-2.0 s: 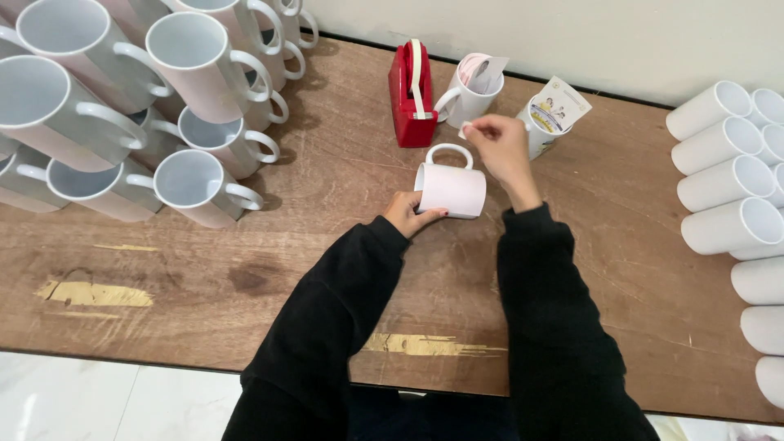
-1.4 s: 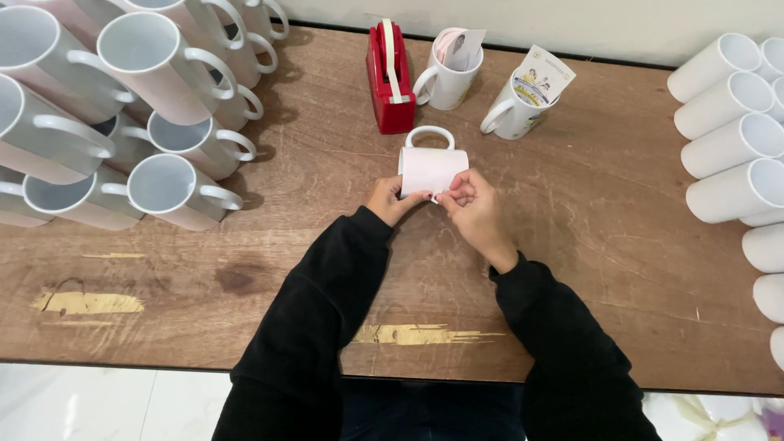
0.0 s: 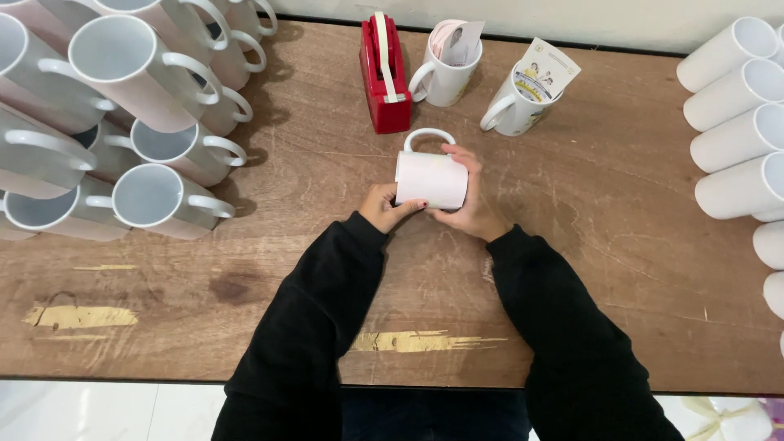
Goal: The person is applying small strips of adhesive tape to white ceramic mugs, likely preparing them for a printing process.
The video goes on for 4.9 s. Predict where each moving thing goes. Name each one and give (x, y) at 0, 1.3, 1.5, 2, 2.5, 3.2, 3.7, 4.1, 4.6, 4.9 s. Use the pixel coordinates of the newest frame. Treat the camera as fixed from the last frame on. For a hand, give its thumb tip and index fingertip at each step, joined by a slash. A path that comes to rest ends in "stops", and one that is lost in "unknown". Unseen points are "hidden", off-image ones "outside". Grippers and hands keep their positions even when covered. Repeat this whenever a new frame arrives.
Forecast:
white ceramic mug: (431, 180) (437, 195) stops
printed transfer paper sheet: (544, 70) (544, 70) (544, 70) (542, 68) (443, 186) stops
left hand: (425, 202)/(413, 204) (371, 154)/(425, 179) (421, 193)/(426, 185) (430, 214)/(435, 206) (430, 207)/(437, 200) (434, 199)/(397, 180) (449, 204)/(435, 167) stops
right hand: (424, 209)/(452, 157) (480, 211)/(466, 197) (497, 181)/(485, 167) (547, 89)/(554, 90) (447, 207)/(442, 202) (454, 203)/(463, 160) (454, 205)/(464, 160) (456, 201)/(465, 154) (488, 179)/(478, 182) (423, 112)/(421, 104)

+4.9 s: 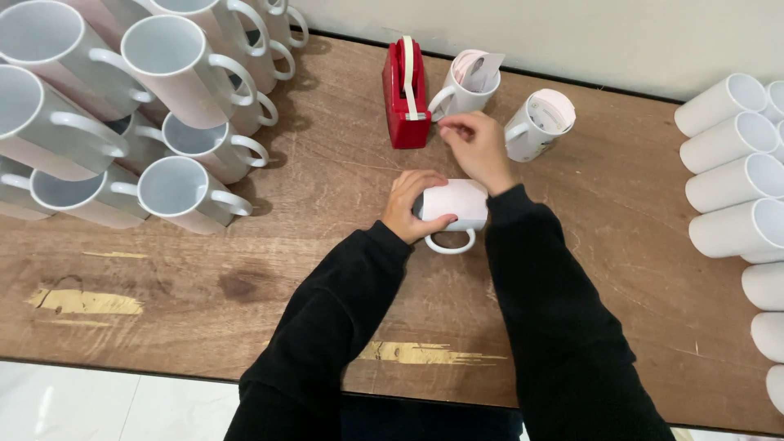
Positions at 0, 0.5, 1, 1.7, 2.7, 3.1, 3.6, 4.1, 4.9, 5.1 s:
white ceramic mug: (453, 206) (434, 204) (434, 206) (455, 208) (454, 209) (448, 210) (456, 206) (453, 197) (445, 198) (435, 196)
printed transfer paper sheet: (454, 200) (431, 199) (431, 201) (457, 203) (457, 203) (447, 206) (459, 202) (456, 190) (447, 188) (435, 188)
small strip of tape: hidden hidden (418, 123) (486, 173) (455, 182) (453, 185) hidden hidden hidden hidden
left hand: (457, 217)/(446, 182) (451, 216)/(441, 181) (452, 217)/(442, 183) (457, 222)/(447, 187) (461, 222)/(450, 188) (460, 225)/(450, 189) (459, 217)/(447, 181) (449, 194)/(445, 198) (451, 198)/(447, 201) (451, 199)/(445, 205)
right hand: (443, 132)/(442, 124) (411, 113)/(415, 114) (414, 127)/(417, 126) (483, 182)/(487, 171) (457, 188)/(467, 172) (460, 193)/(451, 187) (462, 222)/(460, 187) (462, 205)/(460, 174) (422, 122)/(419, 113) (411, 111)/(412, 110)

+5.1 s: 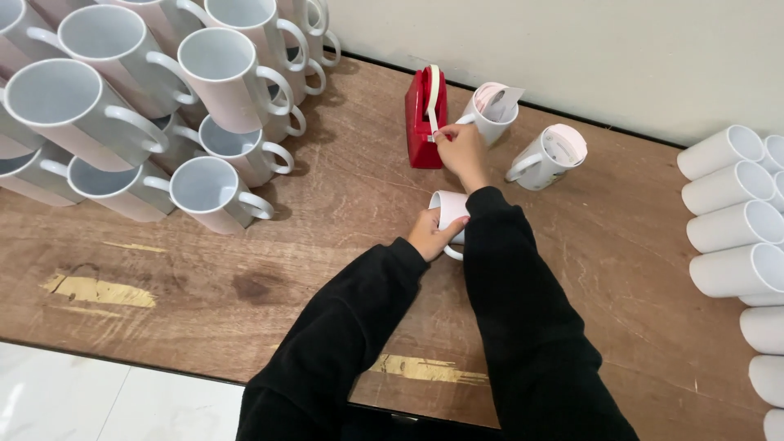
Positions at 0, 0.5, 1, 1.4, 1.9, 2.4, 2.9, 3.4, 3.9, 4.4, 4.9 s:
white ceramic mug: (451, 217) (454, 217) (452, 217) (467, 222) (464, 219) (465, 219) (468, 221) (467, 221) (397, 205) (196, 154) (198, 142)
printed transfer paper sheet: (453, 208) (457, 209) (455, 209) (470, 214) (467, 211) (468, 211) (471, 210) (470, 217) (419, 198) hidden hidden
small strip of tape: hidden (438, 151) (443, 158) (502, 214) (480, 230) (479, 230) hidden hidden hidden hidden hidden
left hand: (466, 220)/(459, 226) (466, 220)/(459, 225) (465, 219)/(458, 226) (469, 221)/(465, 225) (467, 221)/(463, 224) (465, 221)/(461, 225) (467, 223)/(462, 228) (465, 223)/(461, 228) (429, 188)/(421, 207) (250, 123)/(225, 162) (218, 78)/(220, 140)
right hand: (432, 134)/(434, 134) (437, 150)/(436, 149) (447, 160)/(446, 165) (505, 218)/(502, 209) (480, 230)/(496, 223) (479, 232)/(498, 223) (476, 220)/(502, 191) (467, 249)/(501, 197) (414, 276)/(429, 221) (246, 173)/(231, 173) (238, 153)/(236, 159)

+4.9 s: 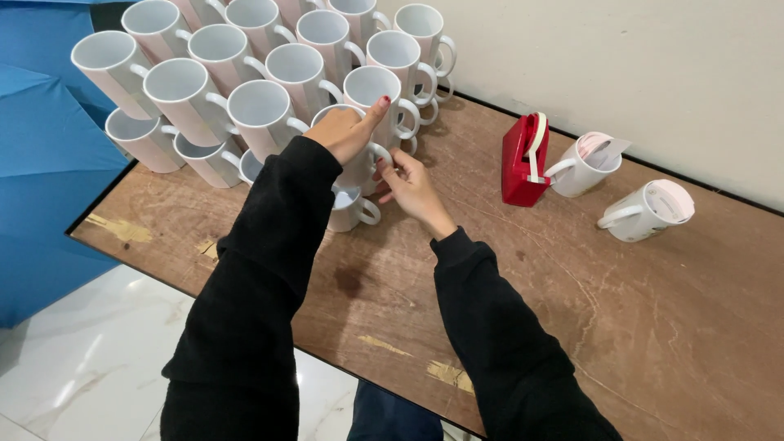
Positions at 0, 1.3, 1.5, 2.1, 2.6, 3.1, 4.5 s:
white ceramic mug: hidden outside outside outside (586, 291) (526, 274) (543, 258)
left hand: (387, 100)/(364, 148) outside outside outside (602, 306)/(587, 287) (531, 284)/(521, 269) (553, 268)/(542, 261)
right hand: (380, 160)/(375, 164) outside outside outside (575, 325)/(624, 274) (521, 305)/(555, 253) (640, 147)/(641, 136)

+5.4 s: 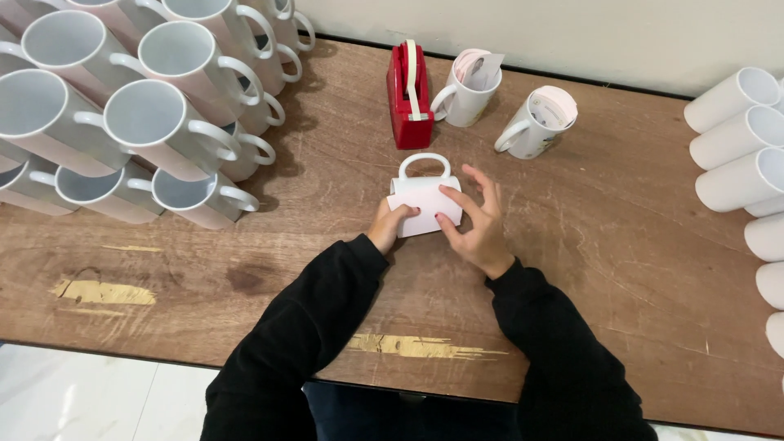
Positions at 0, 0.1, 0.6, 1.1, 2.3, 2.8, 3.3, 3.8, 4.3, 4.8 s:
small strip of tape: hidden hidden hidden hidden hidden hidden hidden (422, 126) (425, 135) (459, 171)
left hand: (438, 203)/(424, 195) (432, 209)/(423, 204) (429, 221)/(416, 183) (431, 231)/(422, 184) stops
right hand: (439, 210)/(443, 187) (443, 212)/(447, 186) (442, 212)/(452, 186) (442, 214)/(454, 189) (467, 207)/(463, 181) (467, 204)/(463, 176) (416, 112)/(415, 111) (420, 125)/(420, 123) (421, 129)/(423, 131) (462, 172)/(460, 171)

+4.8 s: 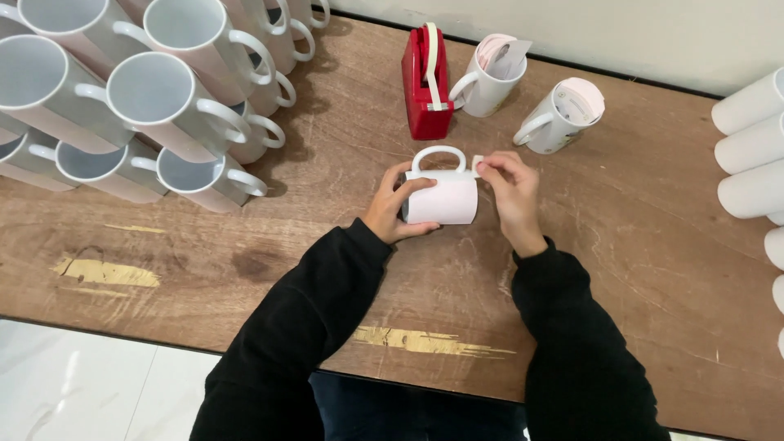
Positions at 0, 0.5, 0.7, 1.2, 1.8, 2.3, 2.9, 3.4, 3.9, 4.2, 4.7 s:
red tape dispenser: (428, 83) (428, 83) (428, 83) (428, 83) (428, 83) (428, 83) (428, 83) (428, 78) (482, 105) stops
printed mug holding paper sheets: (492, 77) (492, 77) (492, 77) (492, 77) (492, 77) (492, 77) (492, 77) (492, 77) (532, 73) stops
small strip of tape: (478, 164) (494, 203) (462, 188) (446, 183) (444, 180) hidden hidden hidden hidden hidden hidden
left hand: (439, 226)/(434, 180) (440, 227)/(434, 180) (440, 226)/(435, 181) (440, 227)/(435, 180) (440, 227)/(435, 179) (440, 215)/(431, 164) stops
right hand: (480, 166)/(479, 164) (494, 202)/(490, 203) (463, 189)/(465, 188) (447, 186)/(454, 182) (447, 188)/(444, 174) (465, 204)/(472, 180) (453, 114)/(467, 105) (423, 111)/(450, 115) (469, 136)/(508, 129) (505, 123)/(505, 124) (500, 127)/(499, 123)

